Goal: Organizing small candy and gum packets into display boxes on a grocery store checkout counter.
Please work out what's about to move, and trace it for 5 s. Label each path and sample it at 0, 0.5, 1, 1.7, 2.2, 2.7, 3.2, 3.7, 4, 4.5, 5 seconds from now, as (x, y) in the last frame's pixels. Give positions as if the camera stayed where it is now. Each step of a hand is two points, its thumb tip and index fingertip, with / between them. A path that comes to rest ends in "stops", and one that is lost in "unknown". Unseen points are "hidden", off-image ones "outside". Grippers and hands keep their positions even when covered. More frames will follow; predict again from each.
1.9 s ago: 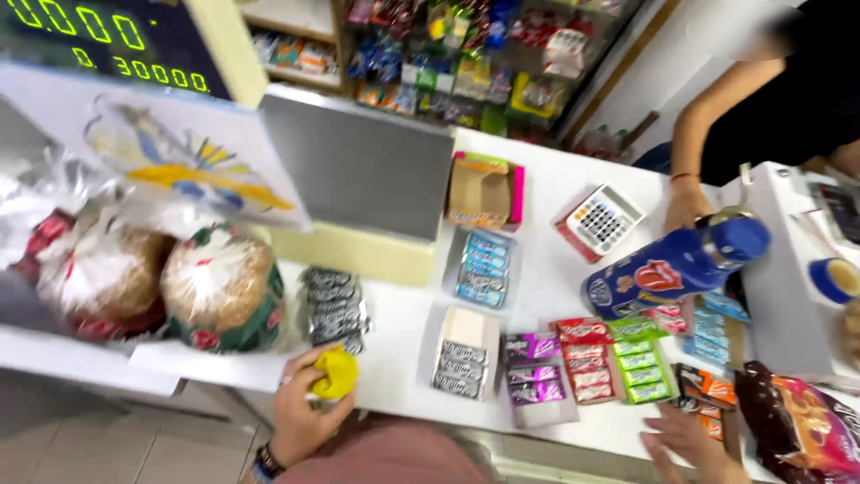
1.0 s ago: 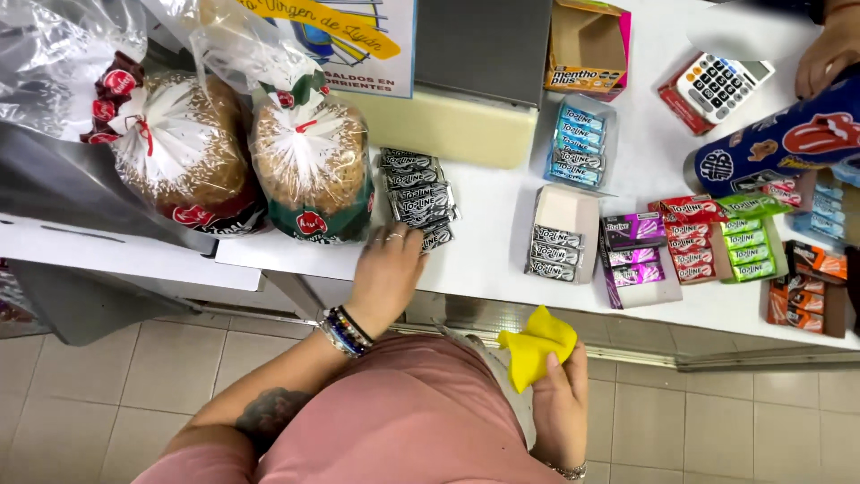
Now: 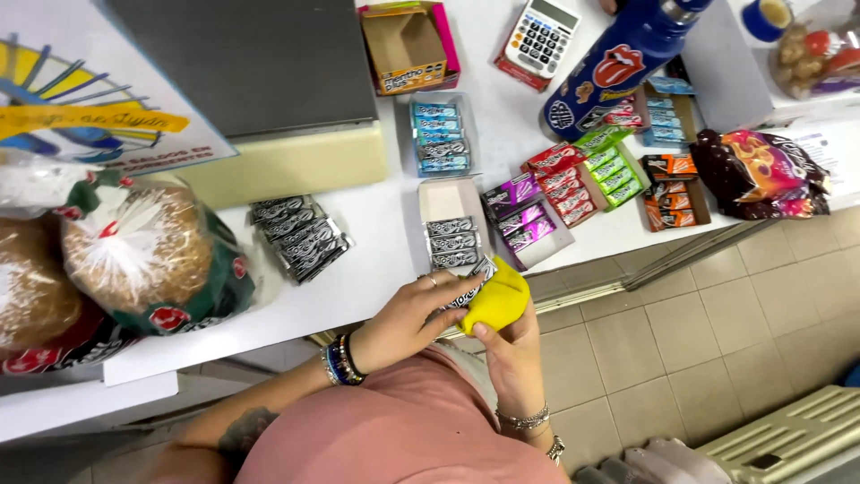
yellow cleaning cloth: (497, 300) (540, 276) (550, 259) (534, 294) (534, 310) (532, 310) (529, 310) (525, 309) (515, 308) (485, 286) (469, 283)
black Topline gum pack: (466, 288) (509, 278) (526, 259) (521, 281) (461, 228) (459, 197) (451, 203) stops
left hand: (461, 312)/(483, 275) (492, 315)/(536, 249) (516, 291)/(556, 234) (516, 319)/(540, 252) (461, 244)/(472, 210) (458, 212)/(474, 187) (490, 248)/(461, 199) (489, 262)/(462, 202) (453, 233)/(429, 198) (323, 279)/(311, 259) (329, 274)/(315, 265)
right hand: (475, 325)/(499, 282) (513, 285)/(527, 254) (525, 258)/(537, 246) (524, 286)/(519, 291) (519, 315)/(516, 308) (520, 317)/(519, 309) (515, 315)/(516, 308) (511, 315)/(511, 303) (509, 313)/(508, 293) (479, 298)/(466, 270) (465, 298)/(454, 273)

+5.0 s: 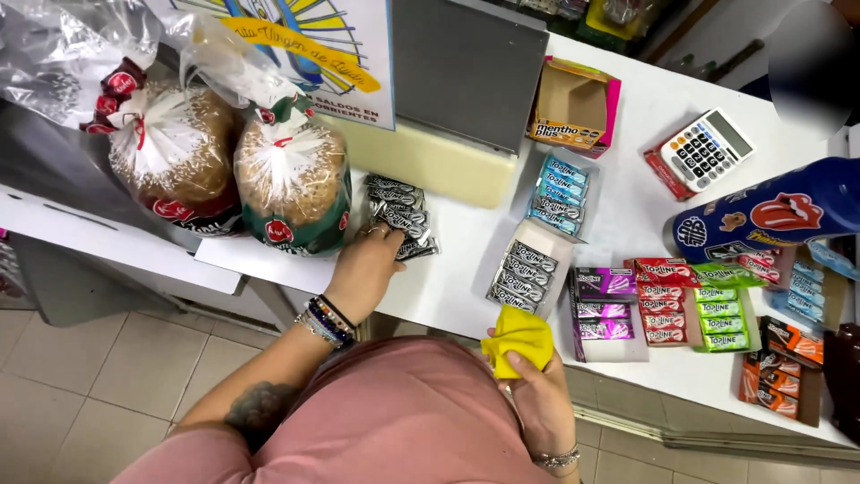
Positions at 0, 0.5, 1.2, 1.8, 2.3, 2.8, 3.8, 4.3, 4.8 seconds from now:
yellow cleaning cloth: (519, 342) (527, 335) (567, 364) (582, 400) (604, 408) (636, 416) (607, 399) (596, 388) (626, 419)
black Topline gum pack: (415, 249) (458, 263) (580, 342) (589, 383) (565, 381) (528, 284) (538, 240) stops
left hand: (397, 265)/(391, 251) (453, 278)/(449, 258) (530, 350)/(554, 334) (551, 386)/(587, 376) (532, 386)/(548, 375) (523, 297)/(531, 286) (547, 297)/(547, 258) (525, 293)/(535, 252) (405, 269)/(423, 257)
right hand: (509, 353)/(508, 324) (524, 340)/(524, 316) (556, 347)/(554, 347) (565, 381)/(573, 372) (592, 390)/(596, 383) (626, 401)/(637, 394) (594, 386)/(601, 378) (580, 374)/(595, 365) (610, 395)/(661, 415)

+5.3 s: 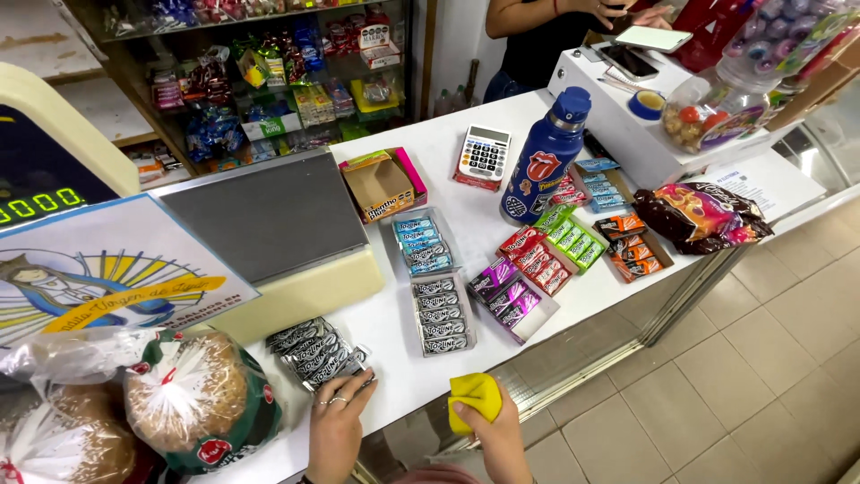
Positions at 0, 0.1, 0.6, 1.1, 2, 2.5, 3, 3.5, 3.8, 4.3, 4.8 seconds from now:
yellow cleaning cloth: (474, 401) (476, 401) (456, 412) (492, 415) (568, 398) (609, 373) (603, 383) (592, 374) (579, 365) (534, 386) (552, 375)
black Topline gum pack: (344, 368) (346, 370) (403, 402) (480, 407) (566, 390) (607, 392) (607, 369) (588, 391) (572, 402) (543, 375) (479, 357)
left hand: (344, 407)/(374, 383) (345, 405)/(375, 383) (400, 424)/(407, 394) (465, 440)/(480, 397) (555, 427)/(564, 366) (599, 422)/(616, 359) (587, 404)/(595, 353) (576, 422)/(584, 366) (570, 434)/(552, 382) (517, 388)/(537, 364) (470, 367)/(471, 348)
right hand: (455, 405)/(470, 381) (459, 404)/(471, 386) (440, 417)/(447, 397) (470, 417)/(477, 411) (550, 404)/(552, 398) (594, 371)/(596, 369) (586, 389)/(590, 387) (576, 379)/(574, 371) (567, 362)/(566, 360) (516, 390)/(515, 372) (536, 374)/(538, 363)

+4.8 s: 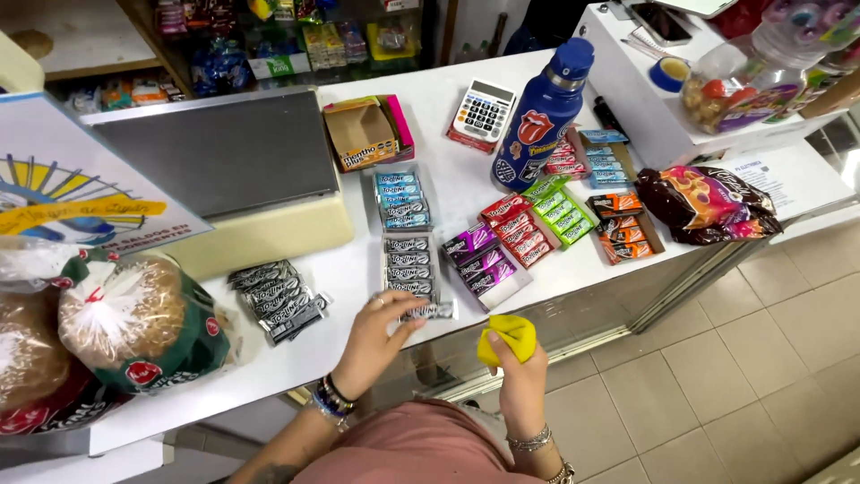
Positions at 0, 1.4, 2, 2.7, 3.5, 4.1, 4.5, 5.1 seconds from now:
yellow cleaning cloth: (508, 340) (481, 350) (443, 357) (413, 361) (399, 386) (462, 343) (520, 318) (517, 295)
black Topline gum pack: (429, 311) (405, 304) hidden hidden hidden hidden hidden hidden
black Topline gum pack: (297, 320) (297, 320) (308, 318) (402, 346) (392, 371) (416, 365) (409, 272) (411, 291)
left hand: (423, 321)/(428, 302) (406, 316)/(408, 304) (313, 332)/(301, 318) (373, 389)/(393, 332) (362, 398)/(393, 359) (392, 376)/(415, 353) (391, 280)/(406, 263) (392, 291)/(417, 276)
right hand: (490, 337)/(496, 326) (467, 350)/(475, 342) (429, 367)/(435, 356) (383, 365)/(399, 364) (373, 388)/(388, 383) (437, 341)/(447, 337) (502, 311)/(515, 303) (499, 293)/(510, 283)

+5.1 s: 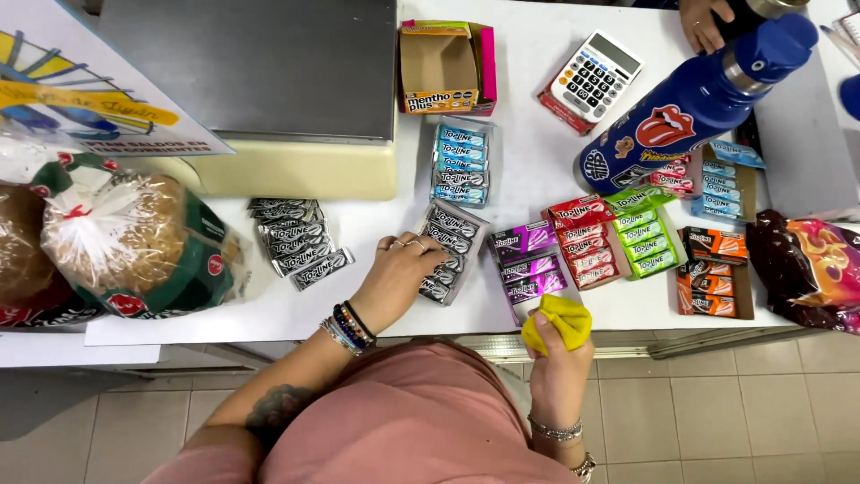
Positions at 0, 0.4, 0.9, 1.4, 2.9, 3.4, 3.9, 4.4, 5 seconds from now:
yellow cleaning cloth: (558, 324) (552, 322) (502, 326) (464, 333) (524, 371) (535, 377) (582, 382) (559, 381) (543, 377)
black Topline gum pack: (321, 268) (321, 268) (321, 268) (327, 261) (529, 351) (537, 355) (480, 345) (445, 243) (442, 239)
left hand: (418, 269)/(451, 261) (438, 285)/(449, 269) (424, 309)/(431, 284) (319, 275)/(306, 271) (487, 362)/(526, 349) (499, 381)/(537, 353) (457, 344)/(483, 332) (402, 248)/(442, 235) (435, 304)/(457, 271)
right hand: (538, 316)/(553, 305) (527, 312)/(540, 307) (476, 331)/(486, 313) (442, 348)/(454, 312) (491, 371)/(503, 358) (510, 369)/(522, 362) (562, 367)/(577, 360) (540, 372)/(557, 361) (524, 369)/(543, 360)

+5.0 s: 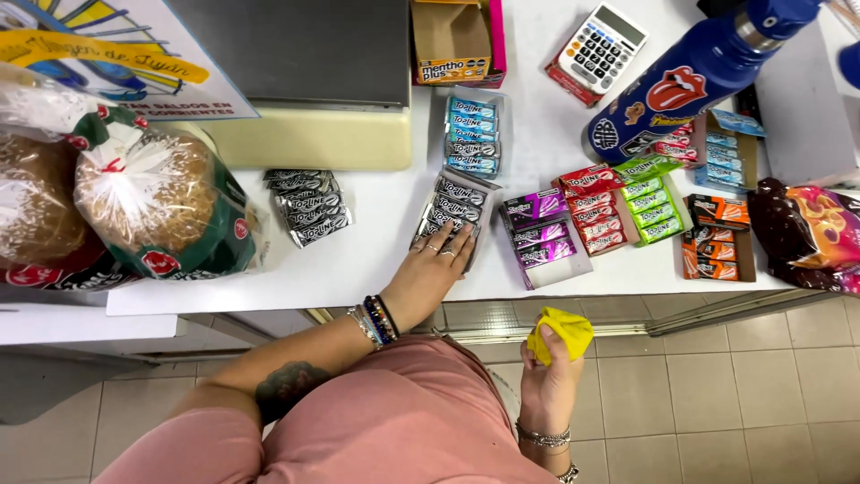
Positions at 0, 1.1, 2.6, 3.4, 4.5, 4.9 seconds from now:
yellow cleaning cloth: (560, 335) (492, 316) (577, 341) (559, 326) (426, 313) (421, 305)
black Topline gum pack: hidden (321, 207) (461, 196) stops
black Topline gum pack: hidden hidden (325, 231) (325, 231) (326, 234) (373, 255)
black Topline gum pack: (321, 227) (321, 227) (321, 227) (321, 227) (343, 247) (371, 228)
left hand: (451, 272)/(472, 239) (317, 223)/(317, 217) (434, 208)/(460, 198) (477, 282)/(477, 219) (332, 270)/(325, 258) (355, 272)/(358, 265)
right hand: (542, 327)/(559, 320) (476, 338)/(474, 312) (560, 331)/(575, 323) (540, 316)/(554, 308) (409, 334)/(408, 317) (396, 321)/(401, 302)

